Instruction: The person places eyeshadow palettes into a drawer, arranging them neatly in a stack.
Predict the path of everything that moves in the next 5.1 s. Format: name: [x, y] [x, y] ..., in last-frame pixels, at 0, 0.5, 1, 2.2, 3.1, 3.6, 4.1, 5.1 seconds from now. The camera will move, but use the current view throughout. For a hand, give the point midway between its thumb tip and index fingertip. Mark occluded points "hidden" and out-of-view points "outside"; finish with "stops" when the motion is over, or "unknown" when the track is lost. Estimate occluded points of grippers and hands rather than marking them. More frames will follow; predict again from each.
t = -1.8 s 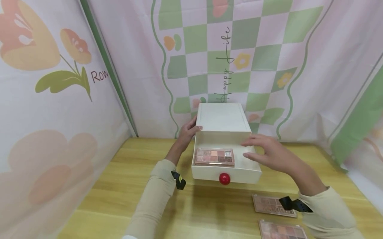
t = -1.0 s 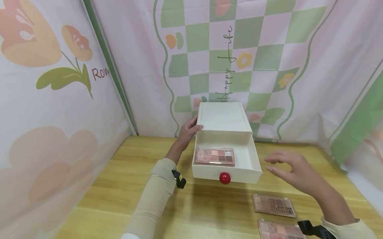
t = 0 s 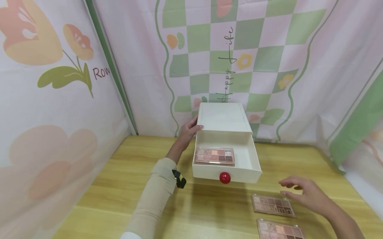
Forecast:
beige eyeshadow palette with lettered lid: [273, 205] [273, 205] [273, 205] [273, 206] [274, 202] [273, 197] [277, 188] [284, 169]
right hand: [289, 188] [291, 197] [291, 203] [291, 207] [292, 205] [293, 199] [297, 191] [305, 173]

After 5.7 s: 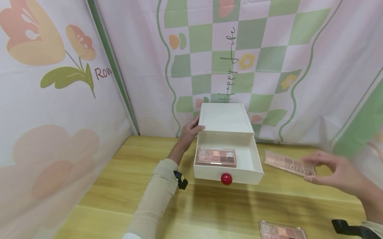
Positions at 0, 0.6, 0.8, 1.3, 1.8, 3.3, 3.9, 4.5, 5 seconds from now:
beige eyeshadow palette with lettered lid: [290, 165] [283, 159] [278, 157] [264, 154] [252, 153] [223, 151] [217, 153] stops
right hand: [313, 169] [306, 164] [300, 162] [284, 158] [271, 157] [242, 154] [236, 155] [235, 156] [245, 153]

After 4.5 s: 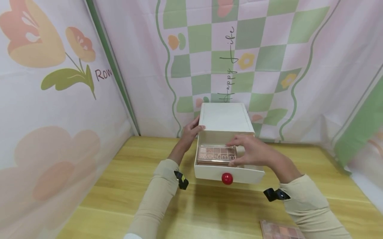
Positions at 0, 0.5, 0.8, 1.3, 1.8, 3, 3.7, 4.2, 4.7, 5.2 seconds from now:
pink and brown eyeshadow palette: [284, 232] [284, 232] [284, 232] [284, 232] [284, 232] [284, 232] [286, 232] [285, 231] [287, 227] [294, 214]
right hand: [235, 156] [245, 152] [259, 153] [279, 171] [286, 197] [303, 230] [305, 234] [305, 234] [308, 227] [317, 215]

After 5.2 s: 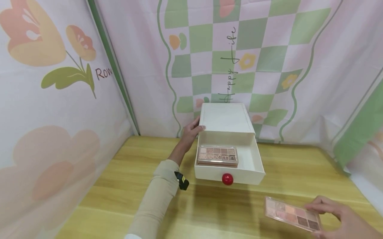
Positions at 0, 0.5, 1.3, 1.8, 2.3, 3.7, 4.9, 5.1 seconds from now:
pink and brown eyeshadow palette: [293, 215] [299, 202] [296, 178] [284, 165] [266, 155] [219, 150] stops
right hand: [317, 216] [323, 205] [322, 182] [307, 168] [287, 160] [237, 152] [255, 157] [258, 166]

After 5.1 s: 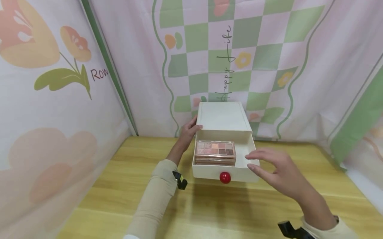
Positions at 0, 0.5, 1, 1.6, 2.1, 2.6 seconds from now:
white drawer with red knob: [227, 160] [227, 160] [227, 160] [226, 159] [226, 157] [226, 151]
right hand: [255, 164] [240, 188] [228, 189] [226, 176] [228, 173] [227, 165]

